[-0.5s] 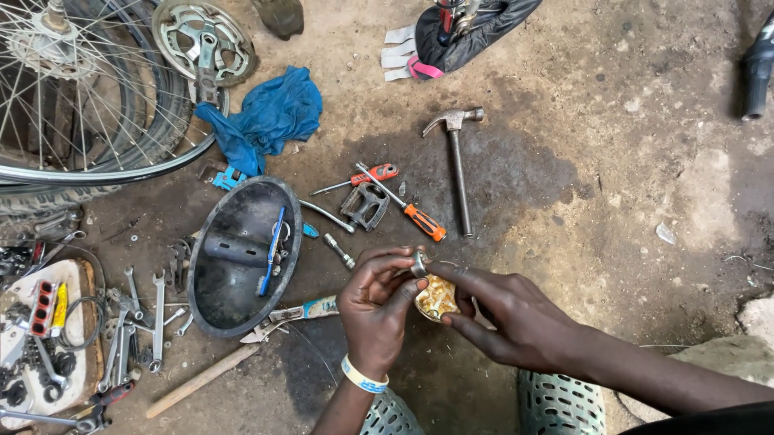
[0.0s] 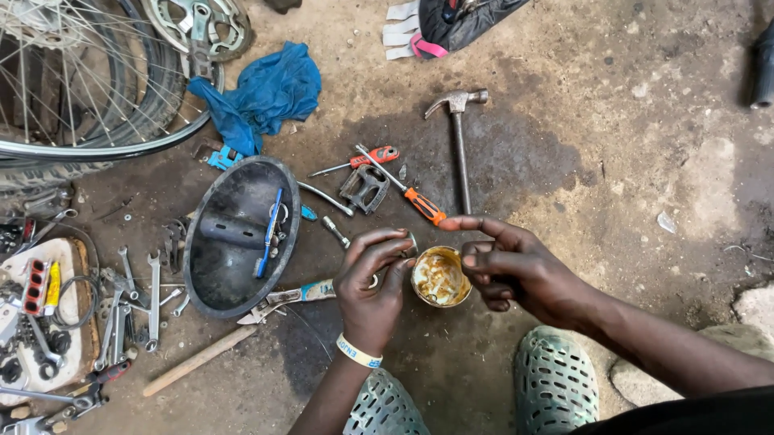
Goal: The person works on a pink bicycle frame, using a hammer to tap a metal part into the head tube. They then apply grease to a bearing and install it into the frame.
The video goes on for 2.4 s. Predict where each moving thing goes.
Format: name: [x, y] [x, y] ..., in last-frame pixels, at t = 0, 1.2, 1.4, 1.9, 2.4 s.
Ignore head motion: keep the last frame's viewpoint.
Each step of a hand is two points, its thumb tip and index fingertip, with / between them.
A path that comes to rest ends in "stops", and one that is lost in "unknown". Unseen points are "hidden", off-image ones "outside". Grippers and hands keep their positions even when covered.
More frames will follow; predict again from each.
small round metal bearing cup: [410, 244] [405, 259] [410, 254] [412, 246] [416, 249]
left hand: [405, 258]/[409, 242] [406, 273]/[394, 249] [404, 268]/[401, 242] [419, 265]/[399, 246] [408, 258]/[408, 236]
right hand: [467, 268]/[443, 233] [461, 282]/[440, 261] [454, 284]/[432, 247] [444, 300]/[417, 253] [458, 277]/[430, 242]

